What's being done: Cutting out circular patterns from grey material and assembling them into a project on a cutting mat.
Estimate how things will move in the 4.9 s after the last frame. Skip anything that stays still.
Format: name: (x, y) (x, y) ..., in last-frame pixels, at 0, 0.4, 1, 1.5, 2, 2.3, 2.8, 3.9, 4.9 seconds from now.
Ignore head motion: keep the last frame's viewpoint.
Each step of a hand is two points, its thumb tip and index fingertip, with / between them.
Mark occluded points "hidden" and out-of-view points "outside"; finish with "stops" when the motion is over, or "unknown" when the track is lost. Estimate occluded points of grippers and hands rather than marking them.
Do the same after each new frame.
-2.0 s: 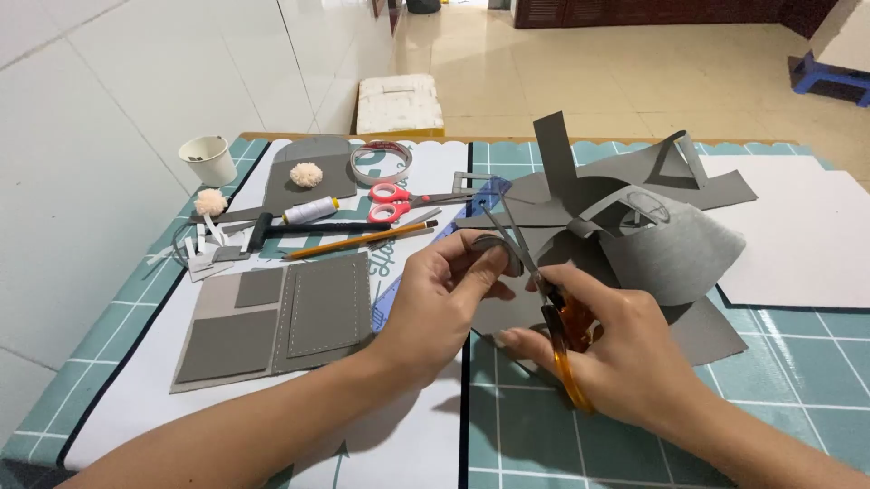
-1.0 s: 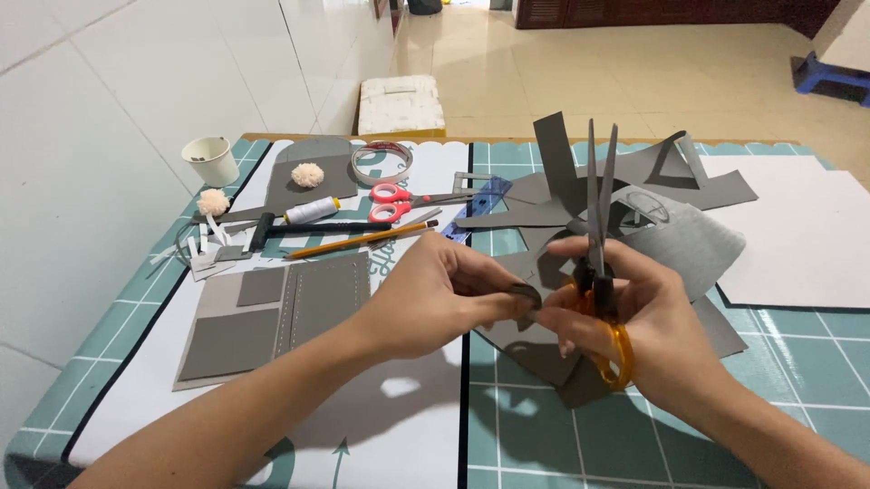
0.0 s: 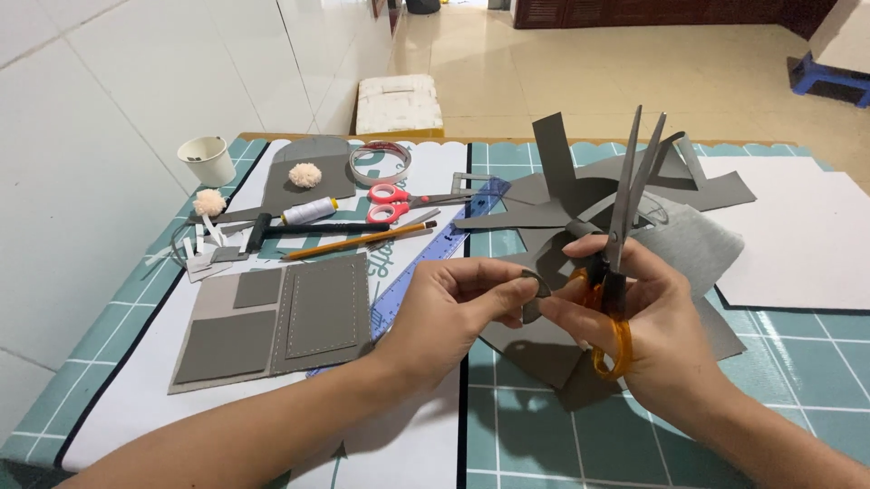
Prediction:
orange-handled scissors: (613, 259) (594, 275) (553, 304) (557, 304) (558, 305) (559, 303) (560, 305) (543, 301) (538, 320)
small grey circle cutout: (531, 293) (517, 277) (505, 273) (509, 275) (509, 275) (509, 277) (509, 276) (475, 231) (503, 257)
left hand: (533, 287)/(539, 282) (519, 267)/(524, 273) (510, 260)/(517, 265) (511, 263)/(519, 261) (508, 262)/(517, 252) (511, 265)/(517, 270) (512, 265)/(521, 258) (475, 217)/(485, 201) (487, 239)/(502, 218)
right hand: (549, 308)/(565, 259) (542, 312)/(552, 269) (514, 349)/(533, 298) (524, 337)/(543, 284) (525, 347)/(545, 281) (532, 338)/(548, 286) (530, 345)/(548, 282) (562, 331)/(558, 313) (513, 283)/(496, 267)

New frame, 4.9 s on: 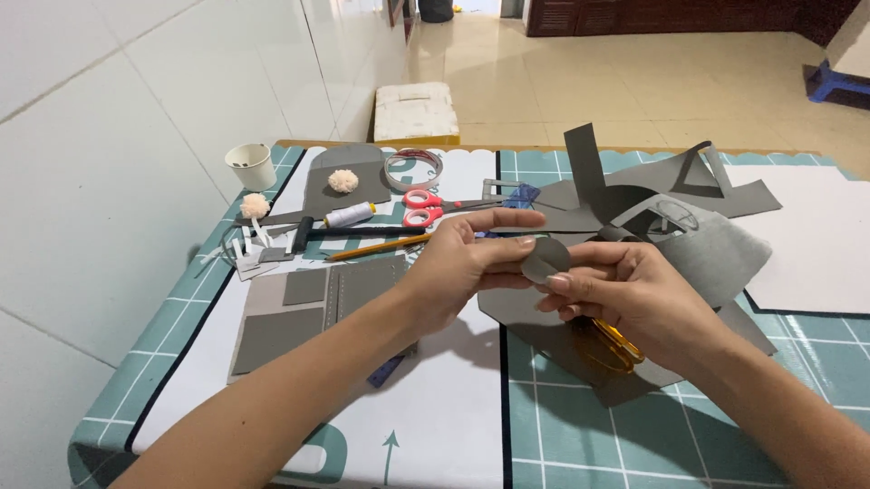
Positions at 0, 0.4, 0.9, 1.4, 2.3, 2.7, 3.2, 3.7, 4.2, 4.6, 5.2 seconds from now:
small grey circle cutout: (545, 259) (557, 257) (573, 277) (550, 303) (559, 262) (561, 263) (562, 266) (554, 281) (559, 268) (563, 260) (572, 278)
left hand: (533, 242)/(544, 223) (517, 219)/(548, 212) (571, 281)/(578, 259) (547, 323)/(574, 273) (565, 261)/(570, 251) (559, 257)/(568, 250) (560, 257)/(564, 246) (560, 257)/(560, 266) (552, 238)/(562, 262) (558, 267)/(561, 275) (573, 285)/(571, 290)
right hand: (555, 284)/(536, 269) (568, 266)/(572, 264) (568, 273)/(554, 271) (562, 302)/(547, 284) (561, 301)/(552, 265) (568, 292)/(555, 268) (571, 289)/(552, 273) (563, 287)/(538, 288) (568, 278)/(551, 279) (568, 272)/(554, 279) (577, 264)/(561, 270)

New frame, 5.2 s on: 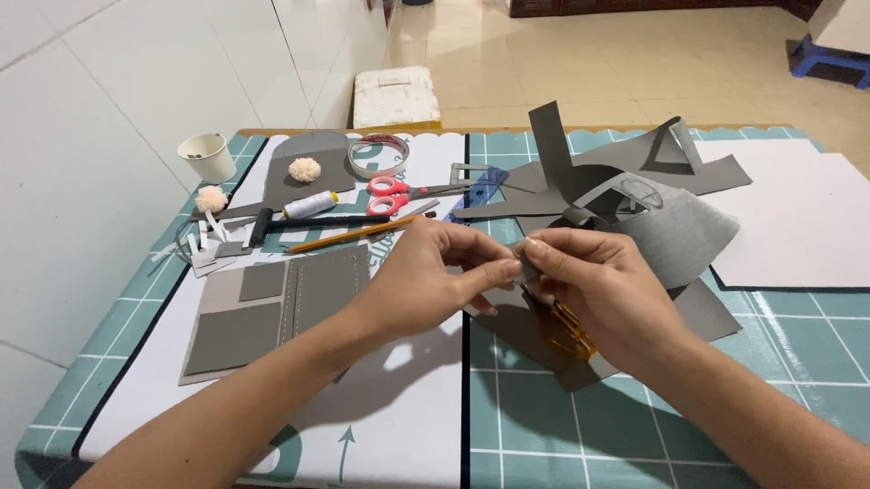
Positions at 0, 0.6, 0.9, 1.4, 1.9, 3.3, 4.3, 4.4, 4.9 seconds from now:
orange-handled scissors: (537, 302) (537, 302) (536, 296) (537, 294) (526, 242) (508, 256) stops
small grey circle cutout: (525, 262) (512, 261) (488, 225) (481, 221) (469, 200) (467, 208) stops
left hand: (522, 269)/(523, 274) (513, 270)/(513, 275) (493, 227)/(494, 235) (486, 221)/(475, 229) (472, 199)/(476, 200) (477, 207)/(483, 199) (472, 210)/(478, 195) (475, 210)/(483, 195) (470, 210)/(475, 207)
right hand: (531, 247)/(515, 254) (536, 241)/(523, 255) (568, 312)/(548, 296) (574, 328)/(553, 310) (514, 272)/(518, 238) (506, 290)/(475, 244) (509, 290)/(486, 248) stops

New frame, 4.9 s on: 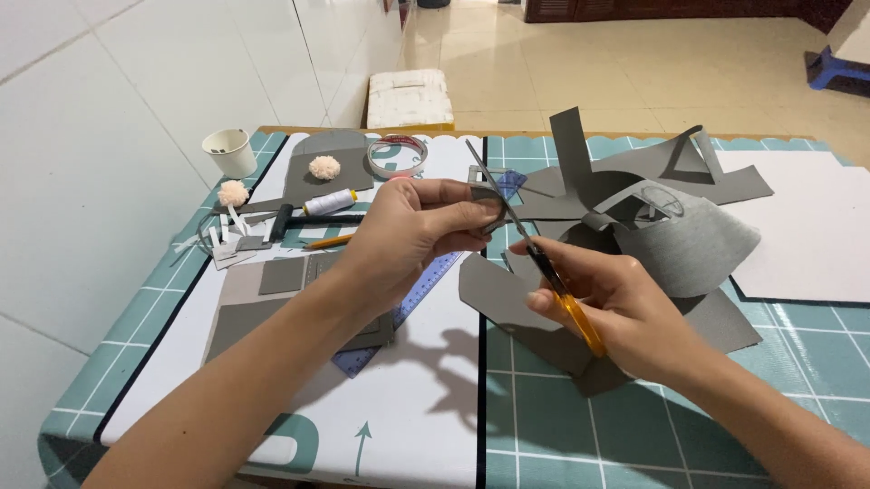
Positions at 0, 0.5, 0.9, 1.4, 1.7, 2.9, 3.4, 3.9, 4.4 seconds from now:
orange-handled scissors: (536, 254) (536, 253) (577, 226) (604, 217) (603, 222) (610, 222) (549, 321) (572, 232) (535, 269)
small grey circle cutout: (487, 209) (481, 211) (528, 259) (533, 261) (535, 261) (534, 260) (523, 282) (498, 220) (496, 222)
left hand: (494, 212)/(498, 209) (494, 214)/(493, 219) (532, 271)/(523, 249) (534, 259)/(541, 262) (536, 255)/(541, 247) (526, 252)/(537, 254) (521, 287)/(524, 278) (498, 221)/(506, 209) (495, 220)/(492, 215)
right hand: (529, 298)/(505, 255) (527, 305)/(510, 255) (540, 284)/(542, 230) (548, 278)/(562, 238) (546, 277)/(562, 244) (547, 279)/(570, 243) (563, 292)/(552, 280) (533, 271)/(542, 246) (500, 301)/(509, 276)

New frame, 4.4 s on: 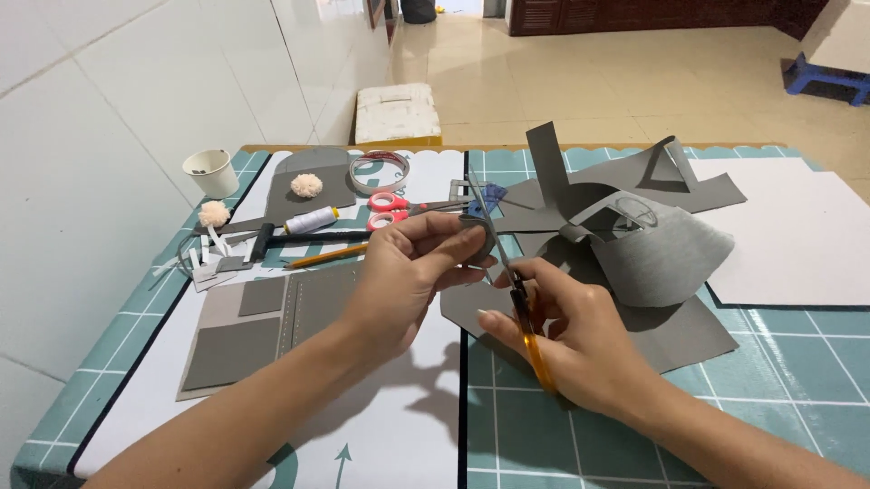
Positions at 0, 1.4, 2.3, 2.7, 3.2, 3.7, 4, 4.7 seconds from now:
right hand: (482, 318)/(490, 292) (486, 317)/(498, 308) (493, 316)/(490, 311) (488, 318)/(491, 313) (492, 316)/(494, 314) (495, 316)/(492, 316) stops

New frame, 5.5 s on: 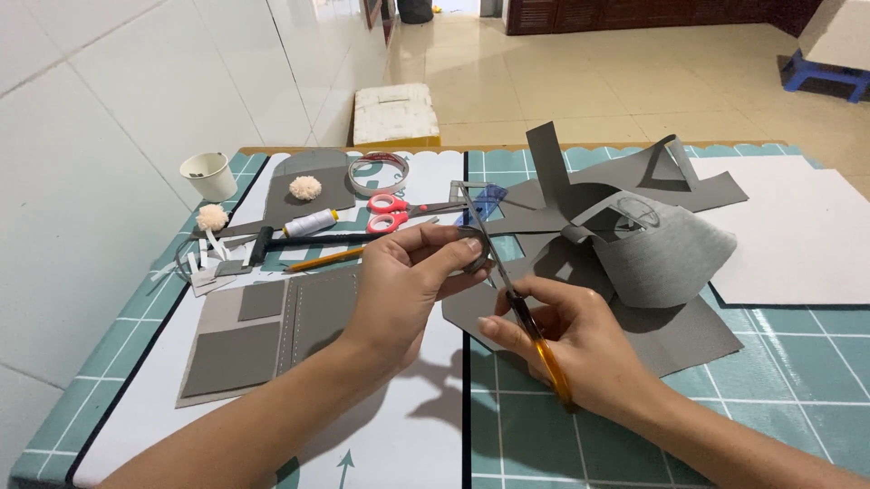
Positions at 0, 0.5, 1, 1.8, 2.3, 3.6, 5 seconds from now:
orange-handled scissors: (515, 299) (516, 297) (515, 297) (516, 294) (567, 249) (535, 271) (516, 297)
small grey circle cutout: (472, 249) (473, 247) (473, 249) (476, 250) (508, 276) (478, 243) (479, 255)
left hand: (474, 243)/(469, 238) (476, 242)/(476, 241) (475, 244)/(471, 242) (479, 247)/(478, 243) (510, 279)/(510, 274) (480, 234)/(481, 241) (482, 241)/(487, 255)
right hand: (481, 326)/(495, 329) (484, 323)/(498, 328) (488, 319)/(500, 329) (490, 315)/(504, 328) (519, 291)/(530, 256) (495, 293)/(515, 284) (480, 322)/(509, 332)

